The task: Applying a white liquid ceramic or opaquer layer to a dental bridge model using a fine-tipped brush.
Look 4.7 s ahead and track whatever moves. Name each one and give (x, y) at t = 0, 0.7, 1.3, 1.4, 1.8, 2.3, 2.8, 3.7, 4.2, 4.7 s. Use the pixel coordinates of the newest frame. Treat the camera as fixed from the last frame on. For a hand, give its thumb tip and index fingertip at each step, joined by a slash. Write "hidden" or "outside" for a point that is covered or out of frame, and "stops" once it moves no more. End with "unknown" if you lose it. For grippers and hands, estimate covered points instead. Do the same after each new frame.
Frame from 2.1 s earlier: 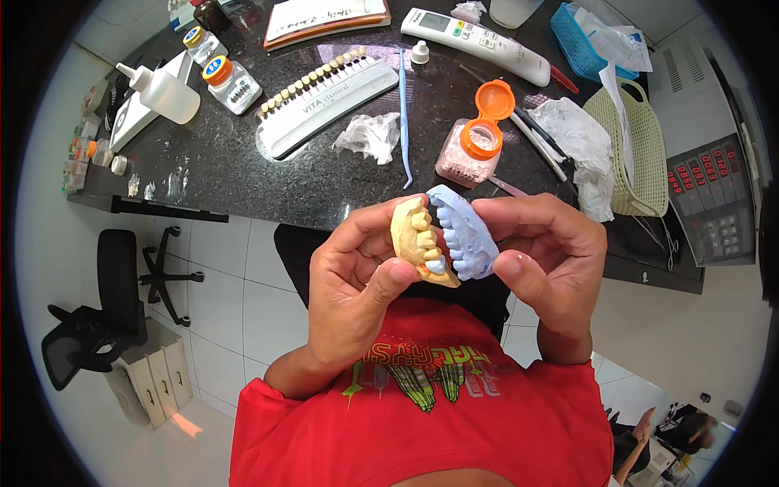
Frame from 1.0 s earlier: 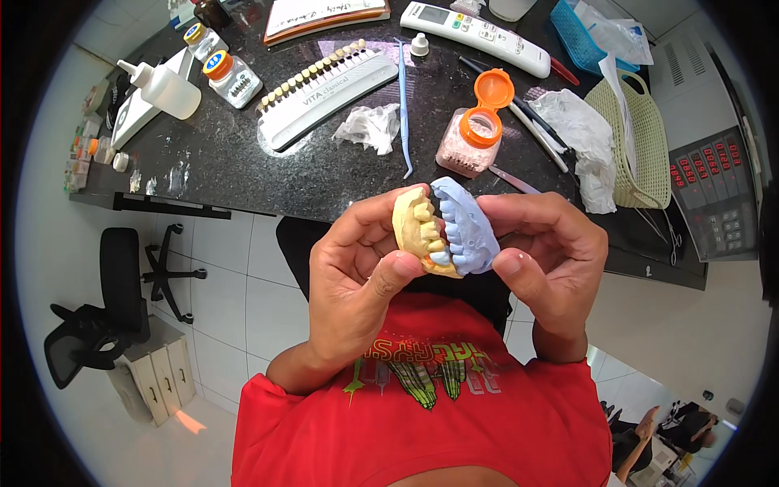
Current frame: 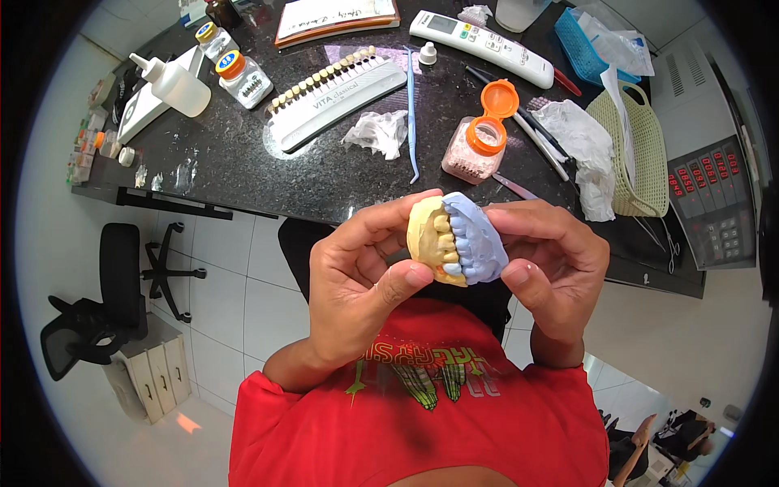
yellow dental cast: (431, 240) (433, 237) (434, 235) (433, 233) (432, 233) (452, 205) (466, 215) (474, 204) (460, 194) (460, 199)
blue dental cast: (475, 239) (477, 233) (477, 232) (477, 229) (474, 231) (497, 208) (510, 219) (513, 216) (497, 208) (499, 220)
left hand: (431, 270)/(421, 199) (432, 271)/(426, 201) (433, 269)/(427, 200) (432, 267)/(426, 196) (430, 262)/(426, 195) (447, 222)/(444, 154) (463, 219)/(460, 164) (471, 236)/(463, 162) (437, 237)/(430, 159) (440, 222)/(430, 159)
right hand: (505, 267)/(502, 210) (505, 261)/(502, 204) (504, 261)/(501, 206) (504, 259)/(501, 204) (502, 261)/(498, 208) (509, 247)/(517, 184) (531, 248)/(528, 176) (517, 264)/(541, 187) (503, 261)/(527, 186) (503, 266)/(530, 199)

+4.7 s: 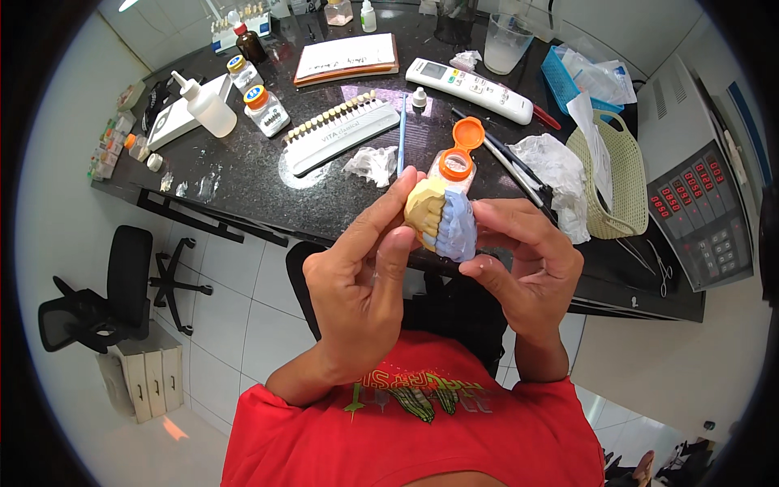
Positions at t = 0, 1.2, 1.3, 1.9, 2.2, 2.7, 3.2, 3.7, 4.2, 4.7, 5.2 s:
yellow dental cast: (424, 209) (419, 201) (420, 201) (426, 179) (413, 222) (407, 238) (377, 263) (360, 278) (371, 271) stops
blue dental cast: (456, 226) (447, 223) (448, 222) (425, 209) (382, 225) (369, 234) (339, 257) (333, 274) (347, 269) stops
dark fine-tipped brush: (505, 150) (505, 150) (505, 150) (505, 150) (505, 150) (505, 150) (505, 150) (505, 150) (505, 150) (505, 150) (638, 169)
left hand: (406, 226)/(402, 178) (471, 263)/(406, 172) (471, 260)/(407, 172) (433, 224)/(410, 170) (363, 201)/(415, 194) (319, 204)/(434, 212) (283, 237)/(404, 230) (297, 252)/(385, 254) (319, 240)/(398, 254) (319, 239)/(396, 251) (314, 243)/(391, 251)
right hand: (463, 267)/(481, 208) (458, 258)/(474, 213) (457, 257)/(473, 214) (445, 257)/(466, 206) (527, 220)/(536, 202) (522, 207)/(525, 193) (558, 172)/(556, 177) (527, 158)/(526, 147) (532, 154)/(531, 140) (534, 144)/(533, 127) (620, 124)/(645, 155)

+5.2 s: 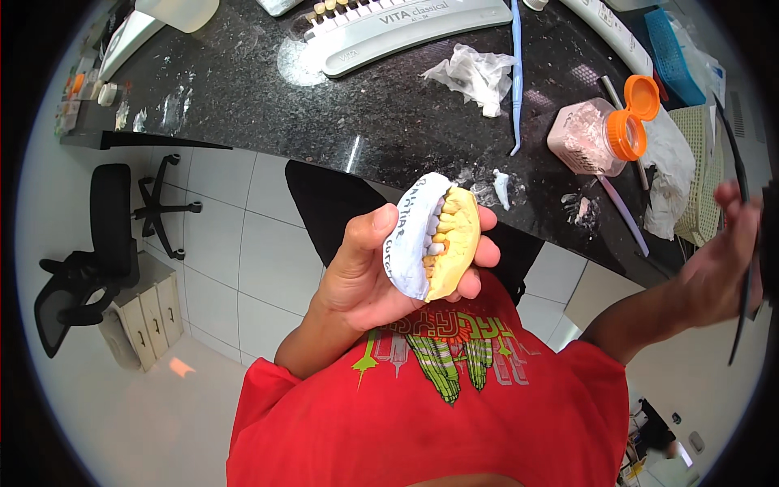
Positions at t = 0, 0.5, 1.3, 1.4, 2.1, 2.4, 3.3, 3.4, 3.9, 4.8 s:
blue dental cast: (411, 235) (410, 236) (406, 238) (406, 238) (421, 238) (420, 238) (424, 238) stops
dark fine-tipped brush: (745, 225) (603, 241) (599, 240) (598, 240) (605, 242) (590, 271) (563, 281) (563, 283) stops
right hand: (747, 170)/(751, 211) (602, 253)/(607, 228) (583, 238)/(594, 219) (583, 235)/(593, 217) (598, 241)/(601, 222) (604, 302)/(603, 274) (565, 284)/(580, 272) (564, 285)/(579, 275) (568, 286)/(581, 274) (571, 302)/(573, 276)

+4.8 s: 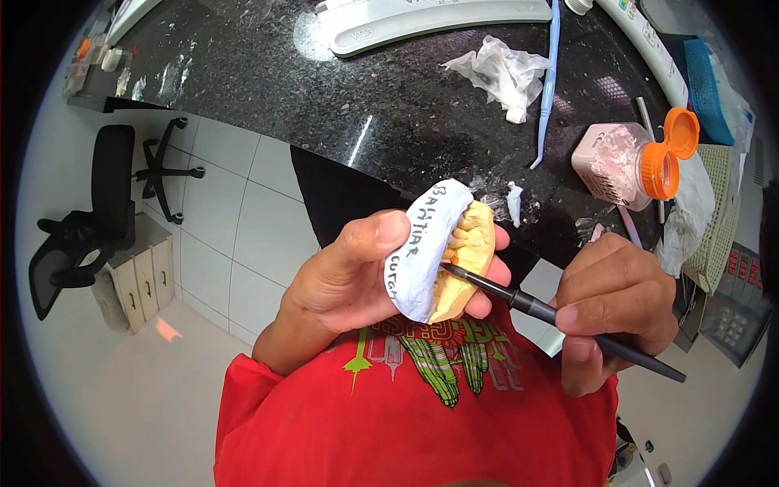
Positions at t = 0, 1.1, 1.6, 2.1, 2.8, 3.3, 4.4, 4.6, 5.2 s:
yellow dental cast: (465, 261) hidden (465, 261) (468, 259) (446, 253) (422, 251) (415, 250) (438, 251) (442, 254)
blue dental cast: (421, 248) hidden (418, 249) (422, 247) (402, 238) (387, 237) (377, 236) (397, 237) (400, 239)
dark fine-tipped brush: (562, 319) (566, 318) (572, 317) (573, 318) (659, 320) hidden (701, 295) (597, 294) (629, 280)
right hand: (567, 336)/(574, 310) (573, 330)/(574, 310) (582, 337)/(585, 311) (582, 330)/(583, 309) (641, 401)/(666, 334) unknown

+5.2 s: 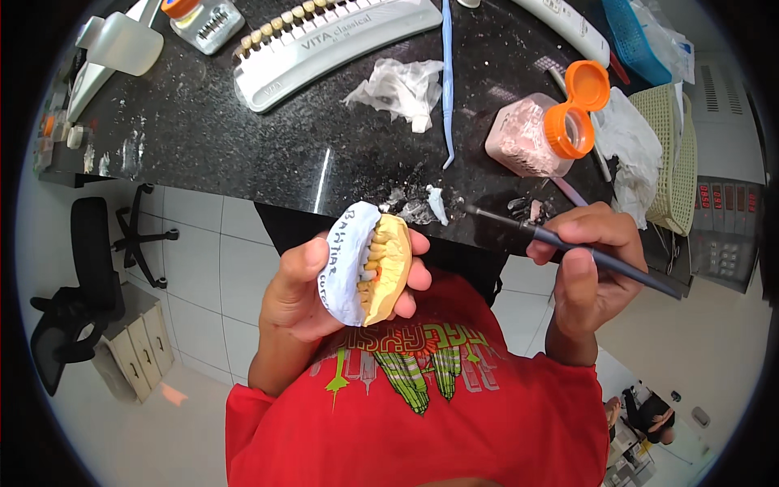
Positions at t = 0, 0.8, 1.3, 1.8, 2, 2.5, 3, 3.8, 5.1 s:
yellow dental cast: (386, 268) (389, 273) (390, 272) (396, 271) (399, 270) (400, 270) (401, 269) (402, 268) hidden
blue dental cast: (346, 263) (345, 267) (347, 267) (356, 268) (359, 268) (361, 268) (362, 268) (363, 267) hidden
dark fine-tipped brush: (575, 247) (566, 252) (564, 250) (560, 269) (526, 296) (506, 304) (504, 307) hidden (507, 309)
left hand: (288, 234)/(410, 234) (287, 230)/(414, 240) (287, 243)/(416, 237) (308, 236)/(424, 239) (316, 238)/(423, 236) stops
right hand: (571, 247)/(570, 232) (560, 245)/(560, 233) (557, 256)/(559, 237) (571, 274)/(575, 253) (554, 321)/(545, 295) (525, 320)/(517, 294) (515, 322)/(510, 297) unknown

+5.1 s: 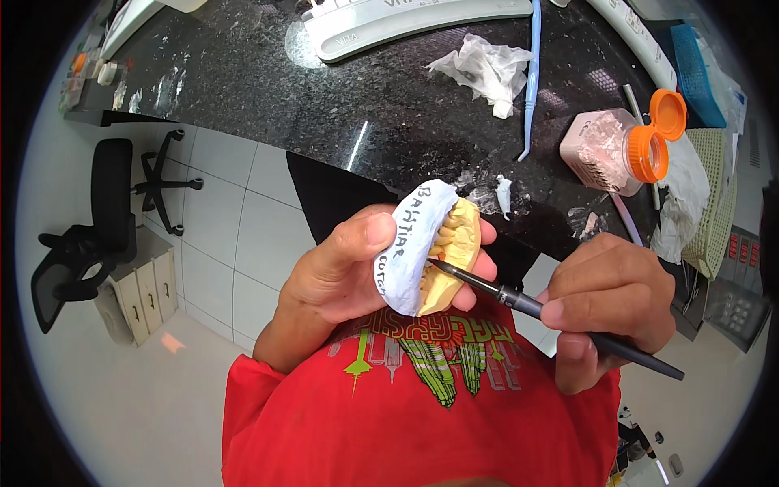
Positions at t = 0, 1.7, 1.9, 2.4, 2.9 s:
yellow dental cast: hidden (453, 294) (456, 323) (469, 333) (475, 320)
blue dental cast: hidden (416, 277) (422, 296) (449, 326) (474, 302)
dark fine-tipped brush: (557, 317) (546, 208) (527, 225) (575, 240) (608, 227)
right hand: (565, 328)/(564, 308) (492, 296)/(542, 275) (475, 284)/(507, 291) (501, 294)/(553, 306) (527, 284)/(576, 272)

